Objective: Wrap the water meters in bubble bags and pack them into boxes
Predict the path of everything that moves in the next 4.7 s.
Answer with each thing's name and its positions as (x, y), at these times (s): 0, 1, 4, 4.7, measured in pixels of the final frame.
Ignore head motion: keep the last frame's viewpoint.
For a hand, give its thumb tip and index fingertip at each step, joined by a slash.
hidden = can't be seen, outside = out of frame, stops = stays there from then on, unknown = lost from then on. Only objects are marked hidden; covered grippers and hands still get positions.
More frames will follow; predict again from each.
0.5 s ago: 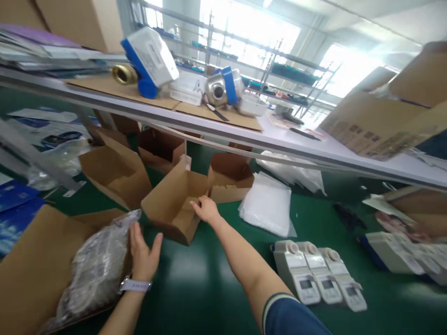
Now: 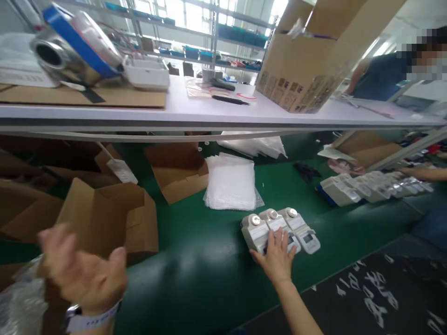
white and blue water meter: (257, 236) (255, 238) (204, 267) (112, 241)
small brown cardboard box: (105, 221) (105, 221) (105, 221) (85, 280)
clear bubble bag: (230, 182) (236, 186) (207, 281) (146, 259)
right hand: (253, 248)/(270, 229) (263, 261)/(257, 231) (213, 259)/(205, 267) (143, 230)/(144, 207)

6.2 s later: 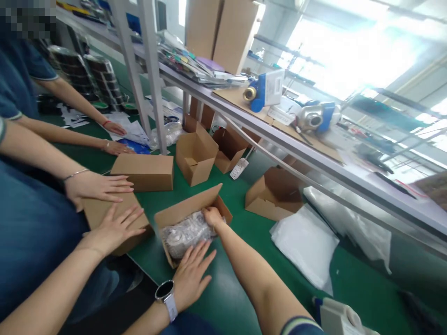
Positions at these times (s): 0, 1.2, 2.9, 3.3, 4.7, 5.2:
white and blue water meter: (189, 234) (191, 194) (191, 194) (191, 194) (191, 194) hidden
white and blue water meter: (339, 318) (345, 334) outside outside (241, 271) (238, 272)
small brown cardboard box: (192, 223) (124, 228) stops
clear bubble bag: (189, 234) (175, 182) (175, 182) (175, 182) (175, 182) hidden
clear bubble bag: (306, 244) (306, 244) hidden (319, 310) (244, 270) (238, 274)
left hand: (205, 272)/(216, 251) (294, 264)/(298, 256) unknown
right hand: (199, 203)/(201, 203) outside outside outside unknown

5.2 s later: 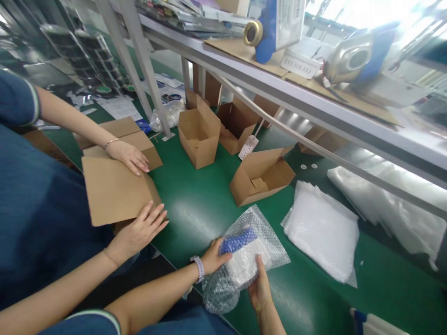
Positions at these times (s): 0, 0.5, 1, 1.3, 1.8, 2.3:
white and blue water meter: (243, 255) (300, 259) (294, 178) (241, 190) (218, 226) (201, 229)
small brown cardboard box: (261, 177) (261, 177) (249, 193) (250, 182) (242, 212) (212, 217)
clear bubble bag: (243, 258) (289, 256) (288, 191) (250, 197) (227, 223) (207, 227)
left hand: (228, 253)/(230, 239) (278, 283)/(285, 269) (252, 173)/(246, 159) (220, 197)/(217, 176) (195, 221)/(197, 194) (148, 239)/(155, 220)
right hand: (258, 254)/(250, 251) (306, 259)/(283, 245) (293, 185)/(305, 162) (255, 203)/(244, 171) (233, 227)/(219, 210) (213, 196)/(212, 204)

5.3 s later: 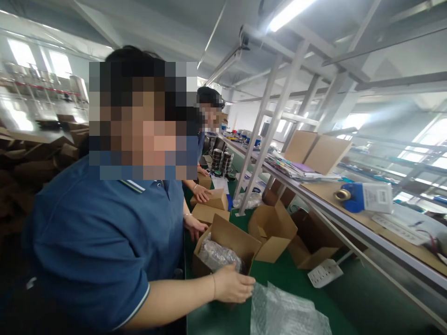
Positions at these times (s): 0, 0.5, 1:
clear bubble bag: (293, 315) outside outside

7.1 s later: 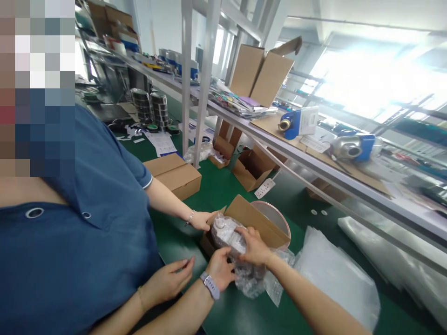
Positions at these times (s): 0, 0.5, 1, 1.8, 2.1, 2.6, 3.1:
white and blue water meter: (232, 238) (218, 232) (217, 221) (224, 226) (224, 226) hidden hidden
small brown cardboard box: (244, 233) (215, 224) (203, 215) (186, 224) stops
clear bubble bag: (243, 256) (218, 232) (217, 221) (224, 226) (224, 226) hidden hidden
clear bubble bag: (281, 274) (281, 274) (281, 274) (257, 254) (254, 238) (250, 244) (250, 244)
left hand: (186, 269)/(200, 266) (216, 256)/(226, 245) (215, 237)/(218, 237) (228, 321)/(239, 306) (266, 278)/(263, 261) (320, 307)/(333, 300) (328, 329)/(327, 303)
right hand: (240, 261)/(236, 232) (234, 255)/(232, 247) (218, 254)/(216, 250) (264, 298)/(269, 281) outside/(327, 320) outside outside

